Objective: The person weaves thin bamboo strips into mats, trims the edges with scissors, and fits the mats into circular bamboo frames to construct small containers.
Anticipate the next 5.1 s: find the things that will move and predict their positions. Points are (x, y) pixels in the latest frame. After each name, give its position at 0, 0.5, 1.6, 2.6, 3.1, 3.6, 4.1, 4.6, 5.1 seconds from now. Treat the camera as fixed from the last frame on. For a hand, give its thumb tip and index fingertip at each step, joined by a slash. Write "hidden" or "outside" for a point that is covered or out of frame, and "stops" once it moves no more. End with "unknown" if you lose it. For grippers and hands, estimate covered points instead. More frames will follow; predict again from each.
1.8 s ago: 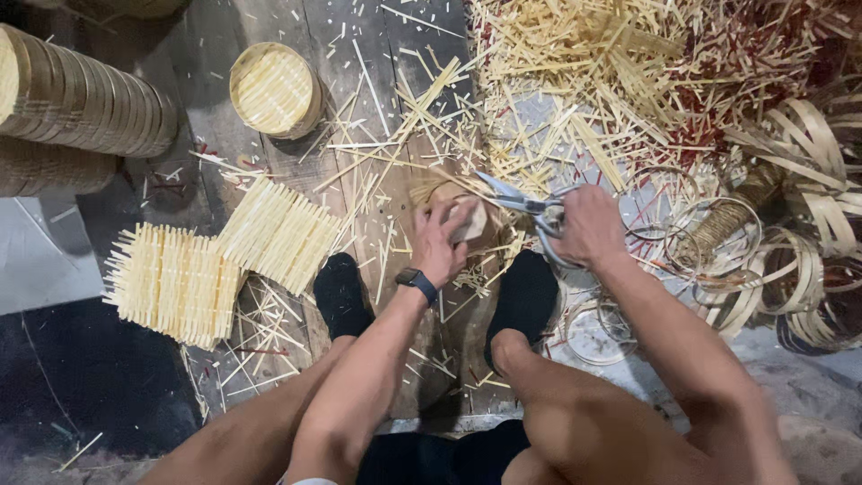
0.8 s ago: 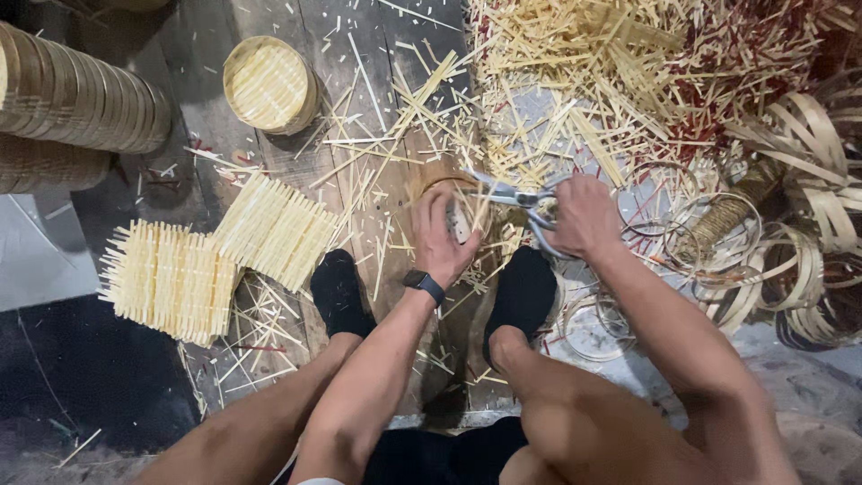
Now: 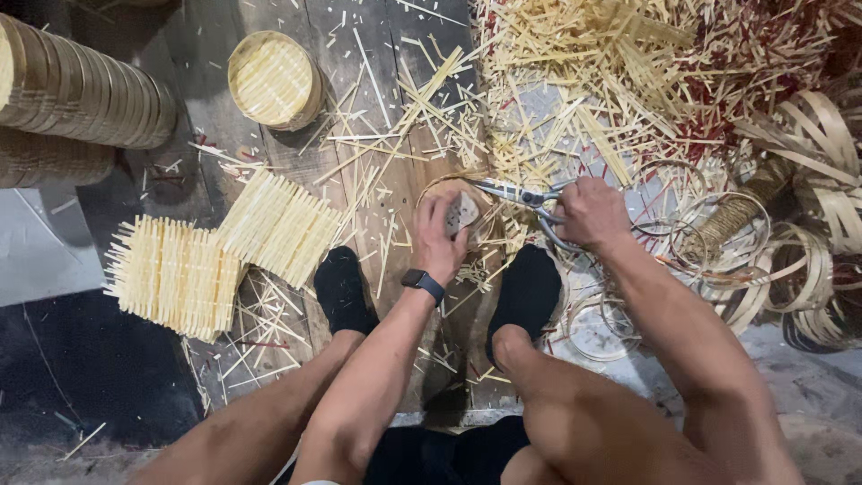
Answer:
large metal scissors: (531, 199) (541, 191) (566, 175) (601, 152) stops
round wooden mold with block handle: (455, 212) (455, 212) (463, 215) (481, 228) (475, 228) (491, 228) (502, 236) (530, 241) (529, 240)
round woven bamboo tray: (451, 209) (453, 209) (461, 214) (480, 231) (474, 231) (479, 222) (480, 222) (431, 211) (340, 112)
left hand: (463, 231)/(454, 193) (481, 234)/(470, 200) (470, 238)/(476, 210) (457, 200)/(447, 200) (451, 242)/(454, 245) (457, 239)/(458, 229) (455, 201)/(462, 202) (439, 213)/(417, 194) (355, 163)/(362, 145)
right hand: (556, 209)/(574, 197) (549, 210)/(581, 194) (575, 198)/(606, 193) (509, 211)/(510, 211) (507, 232)/(510, 239) (523, 218)/(526, 218) (499, 240)/(511, 224) (538, 244)/(531, 232) (537, 243)/(531, 230)

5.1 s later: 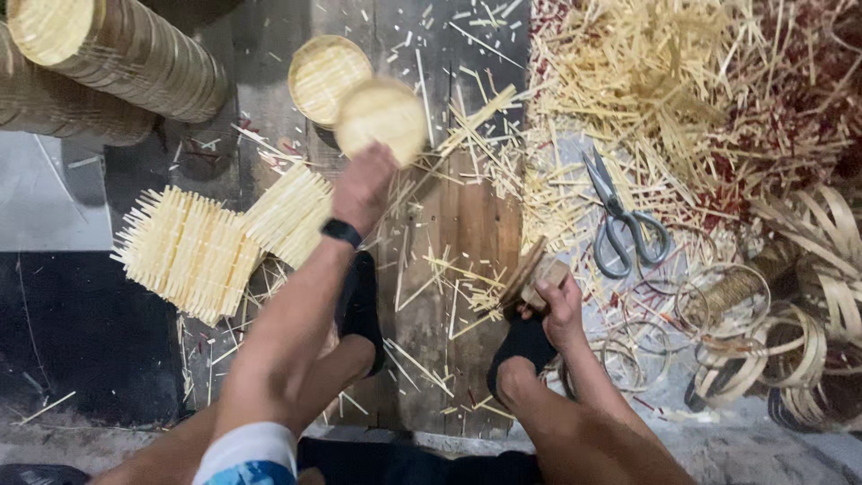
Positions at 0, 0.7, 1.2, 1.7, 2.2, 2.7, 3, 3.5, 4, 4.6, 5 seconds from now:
round wooden mold with block handle: (536, 278) (539, 276) (481, 234) (472, 227) hidden hidden hidden hidden hidden hidden hidden
round woven bamboo tray: (381, 124) (327, 76) stops
woven bamboo mat: (290, 216) (290, 216) (290, 216) (307, 207) (473, 226) (467, 228) (467, 229) (472, 230) (468, 223) stops
thin bamboo ring: hidden hidden hidden hidden hidden hidden hidden hidden hidden (685, 285) (603, 340)
left hand: (381, 174)/(392, 158) (342, 127)/(349, 109) (455, 216)/(456, 225) (306, 228)/(297, 233) (436, 234)/(427, 229) (432, 238)/(423, 231) (429, 227)/(417, 218) (424, 83)/(408, 69) (397, 210)/(356, 191) (472, 219)/(464, 195) (581, 285)/(581, 270)
right hand: (544, 282)/(539, 268) (548, 280)/(536, 273) (520, 220)/(502, 221) (504, 243)/(499, 252) (509, 238)/(514, 239) (502, 241)/(511, 237) (501, 241)/(511, 235) (506, 243)/(514, 235) (596, 238)/(609, 231) (674, 278)/(671, 283) (596, 327)/(602, 302)

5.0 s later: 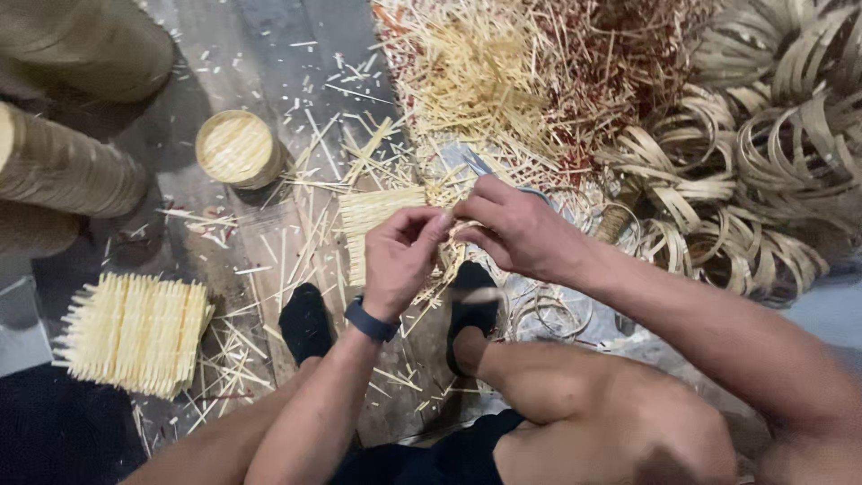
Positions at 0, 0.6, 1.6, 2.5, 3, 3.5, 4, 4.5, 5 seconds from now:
thin bamboo ring: (474, 249) (431, 306) (363, 243) (382, 237) (379, 238) (381, 240) stops
left hand: (447, 217)/(446, 209) (353, 205)/(365, 263) (311, 206)/(320, 223) (345, 240)/(339, 236) (348, 242)/(338, 238) (347, 244)/(340, 240) (351, 243)/(344, 236) (378, 207)/(376, 200) (379, 205)/(376, 209)
right hand: (461, 236)/(458, 216) (389, 262)/(384, 251) (389, 215)/(400, 229) (413, 229)/(417, 224) (413, 231)/(417, 227) (413, 231)/(418, 227) (415, 225)/(424, 231) (388, 274)/(390, 287) (410, 219)/(415, 221)

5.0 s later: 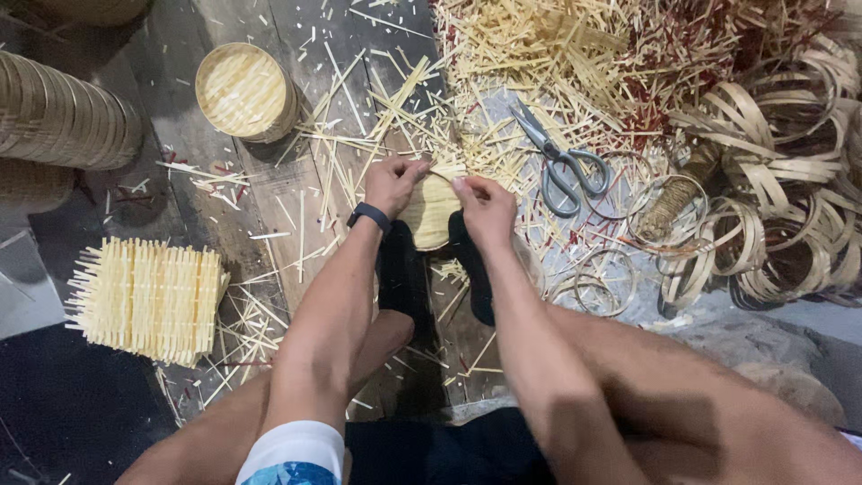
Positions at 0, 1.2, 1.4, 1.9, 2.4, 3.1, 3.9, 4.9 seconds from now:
large metal scissors: (552, 152) (553, 170) (536, 163) (525, 210) (495, 198) (493, 197) (485, 193) (484, 199)
round wooden mold with block handle: hidden (414, 217) (407, 211) (426, 210) (423, 210) (434, 212) (431, 212) (431, 219)
woven bamboo mat: (431, 205) (420, 220) (412, 212) (424, 206) (420, 207) (429, 207) (425, 206) (429, 214)
thin bamboo ring: (431, 209) (417, 218) (408, 214) (423, 210) (420, 210) (430, 212) stops
left hand: (425, 167)/(420, 171) (409, 253)/(405, 239) (435, 222)/(385, 186) (439, 239)/(440, 187) (426, 231)/(405, 184) (441, 236)/(446, 193) (450, 229)/(412, 182) (432, 242)/(426, 198)
right hand: (461, 187)/(465, 189) (566, 215)/(578, 196) (555, 208)/(570, 184) (520, 239)/(542, 229) (512, 212)/(527, 198) stops

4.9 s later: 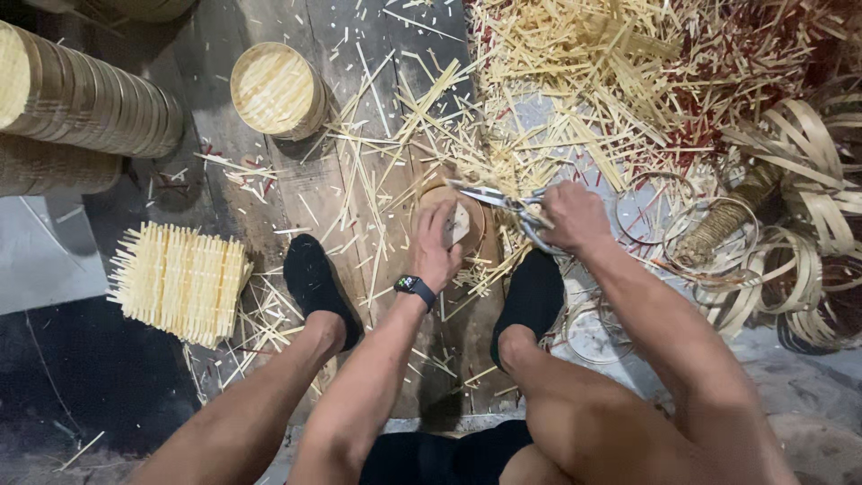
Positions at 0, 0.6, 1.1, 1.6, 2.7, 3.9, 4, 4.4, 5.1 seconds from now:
large metal scissors: (513, 203) (516, 203) (523, 201) (567, 173) (576, 172) stops
round wooden mold with block handle: (454, 222) (446, 221) (455, 226) (449, 229) (463, 227) (485, 241) (505, 233) (512, 250) (516, 244)
woven bamboo mat: (451, 218) (446, 218) (452, 225) (451, 229) (463, 230) (446, 228) (426, 224) (412, 217) (274, 62)
thin bamboo ring: (451, 221) (446, 221) (452, 226) (451, 229) (463, 230) (446, 228) (426, 224) (412, 217) (274, 62)
left hand: (454, 245)/(450, 201) (472, 239)/(461, 205) (463, 255)/(476, 225) (416, 199)/(412, 194) (438, 246)/(442, 242) (414, 199)/(425, 216) (385, 197)/(394, 203) (431, 212)/(406, 198) (297, 119)/(303, 103)
right hand: (538, 218)/(558, 201) (535, 220)/(560, 199) (537, 218)/(566, 198) (562, 207)/(597, 189) (498, 239)/(500, 248) (481, 245)/(493, 239) (510, 238)/(506, 229) (517, 252)/(512, 249) (523, 247)/(516, 238)

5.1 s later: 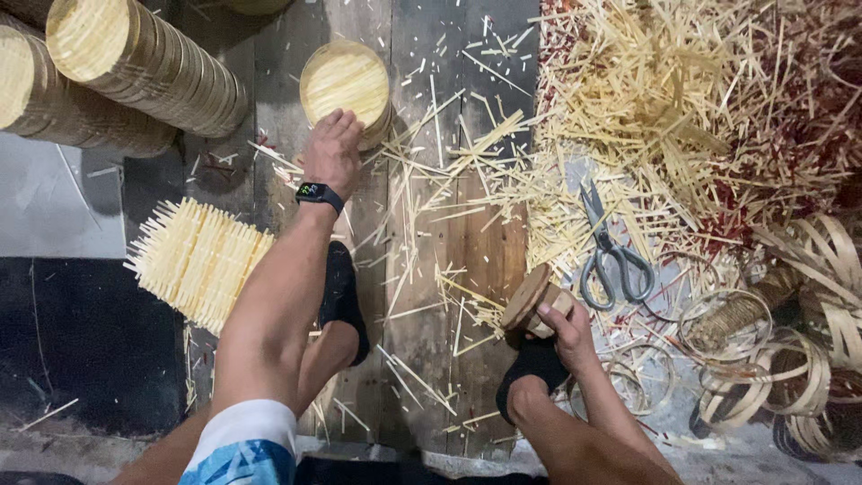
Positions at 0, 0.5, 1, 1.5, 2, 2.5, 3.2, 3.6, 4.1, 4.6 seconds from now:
round wooden mold with block handle: (539, 303) (543, 306) (473, 253) (464, 251) (464, 251) hidden hidden hidden hidden hidden
woven bamboo mat: (345, 85) (347, 98) (333, 109) stops
thin bamboo ring: (345, 85) (347, 98) (333, 109) stops
woven bamboo mat: (198, 263) (198, 263) (198, 263) (172, 267) (175, 280) (472, 276) (479, 273) (507, 282) stops
woven bamboo mat: hidden hidden hidden hidden (184, 267) (246, 248) (257, 278) stops
thin bamboo ring: hidden hidden hidden hidden hidden (686, 295) (686, 295) (692, 303) (540, 307) (517, 355)
left hand: (351, 140)/(362, 127) (351, 150)/(361, 133) (448, 241)/(447, 233) (253, 266)/(211, 245) (253, 245)/(254, 252) (474, 317)/(469, 295) (428, 264)/(415, 253) (407, 251)/(380, 233) (490, 244)/(509, 255) (490, 287)/(483, 301)
right hand: (546, 308)/(538, 297) (550, 310)/(541, 297) (511, 260)/(493, 262) (500, 290)/(496, 297) (506, 282)/(501, 292) (499, 270)/(505, 258) (580, 270)/(592, 261) (660, 321)/(668, 318) (586, 339)/(575, 338) (505, 314)/(513, 310)

